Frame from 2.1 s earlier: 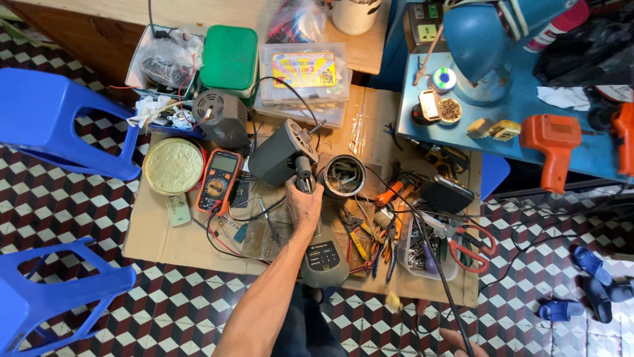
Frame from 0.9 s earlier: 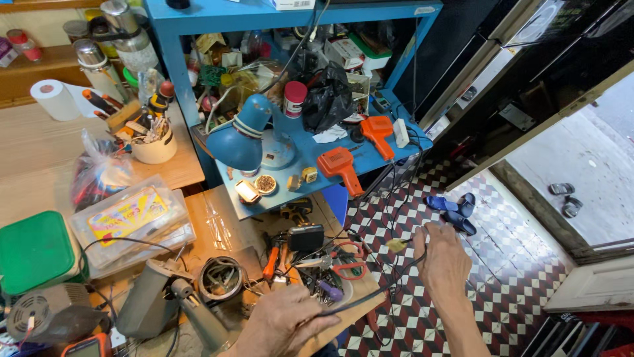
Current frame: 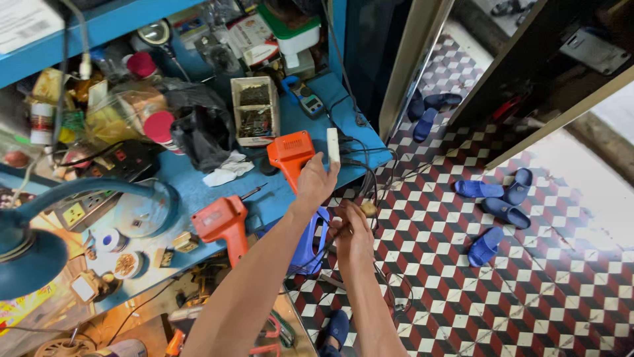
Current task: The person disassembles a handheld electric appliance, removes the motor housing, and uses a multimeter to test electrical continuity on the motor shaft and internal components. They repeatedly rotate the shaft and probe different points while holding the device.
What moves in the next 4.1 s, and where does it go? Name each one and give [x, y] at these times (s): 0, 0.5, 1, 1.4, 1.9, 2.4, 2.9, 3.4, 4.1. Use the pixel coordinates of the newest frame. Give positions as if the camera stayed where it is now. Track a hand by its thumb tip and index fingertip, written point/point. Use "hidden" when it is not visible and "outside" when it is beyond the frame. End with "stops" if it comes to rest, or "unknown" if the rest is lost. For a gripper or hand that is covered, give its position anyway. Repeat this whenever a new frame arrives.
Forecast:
black power cord with yellow plug: [369, 209] hidden hidden hidden hidden hidden [380, 176] [395, 189] [444, 231]
white power strip: [333, 149] [326, 158] [333, 162] [336, 159] stops
left hand: [337, 158]/[320, 149] [320, 181]/[315, 170] [326, 181]/[320, 178] [331, 178]/[326, 174] [336, 183]/[328, 175] [336, 184]/[326, 175] [335, 183]/[325, 174] [337, 182]/[329, 173] [337, 181]/[328, 171]
right hand: [352, 211]/[346, 203] [347, 183]/[335, 195] [357, 210]/[351, 212] [365, 209]/[359, 209] [370, 205]/[369, 211] [392, 250]/[387, 251] [357, 195]/[360, 194] [373, 211]/[374, 218] [433, 255]/[431, 232]

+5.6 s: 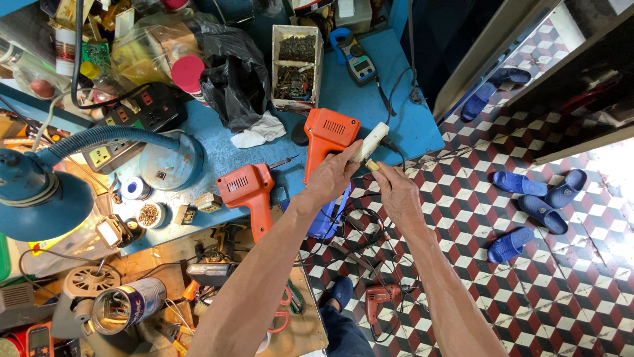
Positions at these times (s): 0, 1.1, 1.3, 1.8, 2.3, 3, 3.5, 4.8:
gray fan body with motor housing and control panel: [84, 309] [84, 309] [84, 309] [156, 290] [161, 295] [118, 311] [79, 343] [111, 338]
black power cord with yellow plug: [372, 166] hidden hidden hidden [338, 156] hidden hidden hidden
white power strip: [371, 143] hidden hidden hidden [331, 138] hidden hidden hidden
left hand: [356, 165]/[359, 141] [220, 349]/[229, 334] outside [174, 298]/[163, 289] [184, 297]/[165, 294] [140, 307]/[130, 300] [107, 340]/[103, 326] [140, 353]/[147, 324]

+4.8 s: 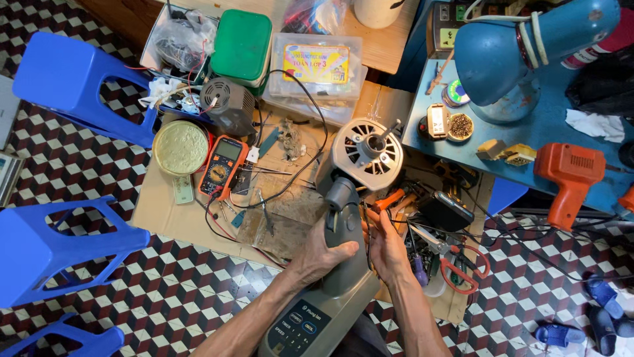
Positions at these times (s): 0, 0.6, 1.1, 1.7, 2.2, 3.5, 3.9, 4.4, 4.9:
gray fan body with motor housing and control panel: [343, 218] [346, 222] [341, 240] [349, 229] [361, 225] [363, 248] [368, 264] [365, 272] [363, 265]
small pale green remote control: [182, 189] [182, 189] [182, 189] [182, 189] [182, 189] [283, 262] [276, 291] [283, 295] [282, 283]
left hand: [355, 247]/[347, 221] [356, 250]/[350, 219] [351, 248]/[347, 243] [360, 240]/[357, 223] [201, 199]/[196, 198] [294, 253]/[300, 248] [290, 286]/[293, 278] [296, 294]/[299, 282] [299, 278]/[302, 267]
right hand: [385, 213]/[367, 212] [380, 219]/[359, 218] [392, 261]/[365, 259] [383, 276]/[361, 260] [386, 265]/[349, 253] [397, 287]/[355, 265] [403, 303]/[362, 278] [400, 307]/[361, 283] [399, 305]/[364, 280]

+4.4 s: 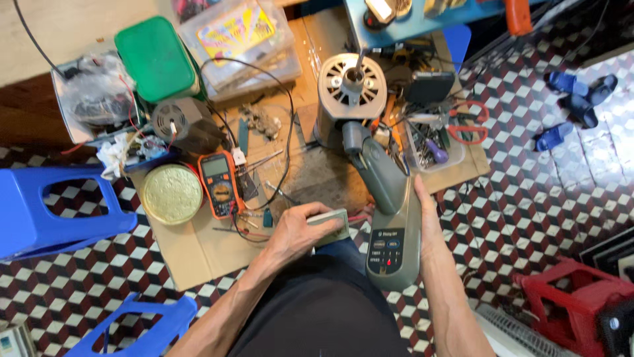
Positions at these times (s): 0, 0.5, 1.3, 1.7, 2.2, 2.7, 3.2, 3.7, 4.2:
left hand: [337, 223]/[332, 217] [330, 211]/[326, 205] [344, 224]/[338, 208] [352, 230]/[344, 208] [336, 213]/[339, 207] [337, 216]/[338, 208] [338, 218]/[340, 213] stops

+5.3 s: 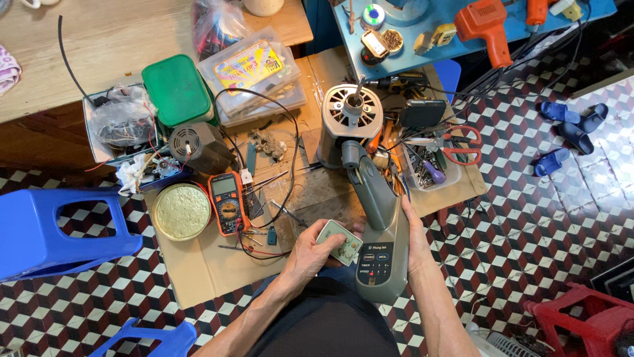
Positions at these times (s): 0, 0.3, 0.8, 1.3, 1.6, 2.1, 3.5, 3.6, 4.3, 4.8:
gray fan body with motor housing and control panel: [369, 186] [368, 187] [355, 184] [355, 173] [354, 176] [351, 179] [401, 146] [396, 145] [369, 145] [366, 149]
small pale green remote control: [339, 243] [335, 240] [314, 219] [294, 222] [288, 210] [286, 215] [250, 192] [251, 196] [275, 224] [296, 237]
left hand: [341, 235]/[343, 229] [335, 233]/[338, 229] [310, 213]/[315, 209] [289, 214]/[297, 211] [283, 202]/[290, 201] [283, 207]/[289, 207] [253, 183]/[256, 171] [255, 189]/[257, 171] [278, 218]/[276, 193] [296, 229]/[296, 201]
right hand: [406, 196]/[370, 203] [404, 198]/[369, 204] [346, 199]/[380, 178] [353, 186]/[372, 179] [350, 186]/[373, 173] [346, 189]/[363, 182] [384, 184]/[393, 158] [381, 183]/[388, 159] [364, 180]/[373, 155] [358, 183]/[373, 155]

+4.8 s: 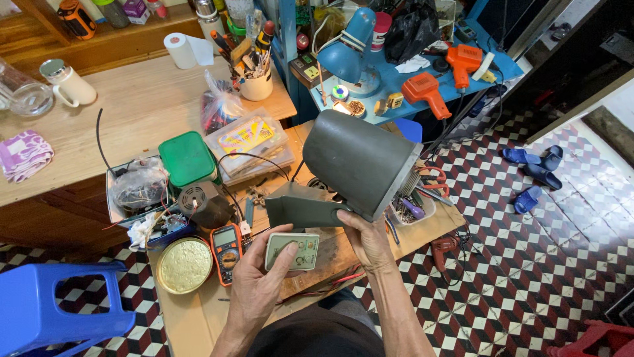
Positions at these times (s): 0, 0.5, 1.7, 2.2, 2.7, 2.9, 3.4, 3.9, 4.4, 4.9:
gray fan body with motor housing and control panel: [345, 186] [338, 183] [320, 244] [310, 248] [307, 243] [293, 243] [309, 222] [329, 228] [333, 221] [333, 220]
small pale green remote control: [292, 252] [274, 251] [212, 320] stops
left hand: [293, 249]/[291, 228] [272, 247]/[273, 232] [228, 252]/[228, 242] [249, 215]/[272, 204] [249, 212]/[266, 206] [235, 206]/[259, 210] [280, 189]/[279, 176] [306, 202]/[299, 184] [310, 203]/[301, 186] [316, 217]/[296, 201]
right hand: [342, 214]/[350, 190] [340, 212]/[349, 187] [322, 262]/[319, 253] [317, 271]/[317, 262] [307, 264]/[305, 246] [299, 263]/[296, 241] [335, 245]/[329, 235] [347, 253]/[342, 248] [387, 258]/[384, 254] [359, 219]/[375, 195]

